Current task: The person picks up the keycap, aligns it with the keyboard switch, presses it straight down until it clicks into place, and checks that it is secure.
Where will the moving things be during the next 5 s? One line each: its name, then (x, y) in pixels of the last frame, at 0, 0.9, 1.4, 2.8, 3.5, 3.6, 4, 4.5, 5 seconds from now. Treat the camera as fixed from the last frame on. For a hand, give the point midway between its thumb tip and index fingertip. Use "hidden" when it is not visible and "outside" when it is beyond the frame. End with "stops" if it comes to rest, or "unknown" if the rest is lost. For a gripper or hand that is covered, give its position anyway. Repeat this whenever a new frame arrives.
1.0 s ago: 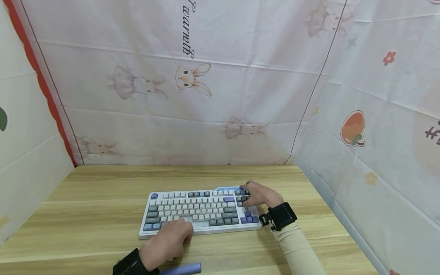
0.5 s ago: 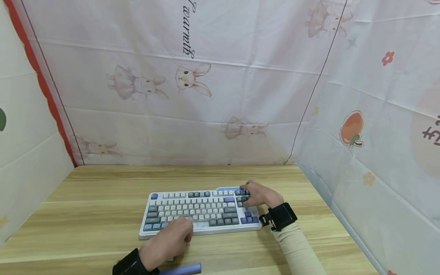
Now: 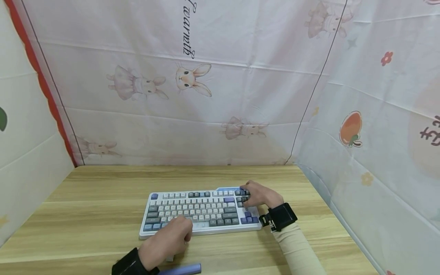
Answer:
small white keycap: (186, 243) (186, 241) (185, 237) (185, 224) (187, 220) (187, 220) hidden hidden hidden
left hand: (183, 243) (181, 239) (183, 235) (181, 223) (185, 220) (184, 220) (185, 217) (185, 216) (188, 214)

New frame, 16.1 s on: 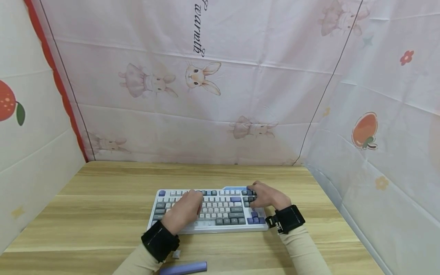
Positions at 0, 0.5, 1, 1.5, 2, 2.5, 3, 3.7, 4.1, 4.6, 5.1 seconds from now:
left hand: (195, 212) (195, 211) (194, 212) (192, 212) (194, 221) (194, 233) (188, 237) (181, 247) (177, 250) (176, 246) (174, 246)

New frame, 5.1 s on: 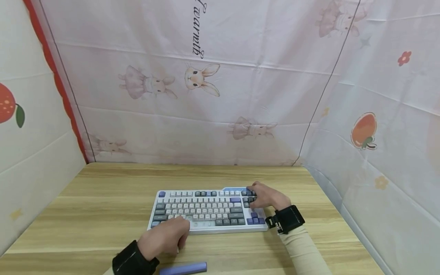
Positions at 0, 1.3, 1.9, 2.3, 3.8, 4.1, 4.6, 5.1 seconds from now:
small white keycap: hidden hidden (177, 242) (179, 241) (180, 230) hidden hidden hidden
left hand: (174, 248) (173, 243) (173, 241) (174, 240) (173, 222) stops

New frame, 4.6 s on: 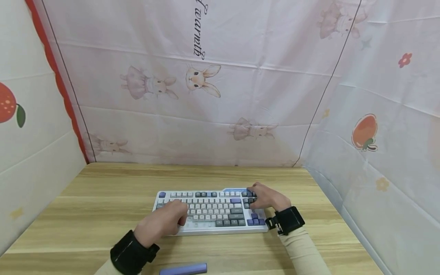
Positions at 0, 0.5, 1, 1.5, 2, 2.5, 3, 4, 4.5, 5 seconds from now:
left hand: (172, 223) (171, 223) (172, 220) (173, 220) (175, 214) (177, 219) (179, 219) (181, 218) stops

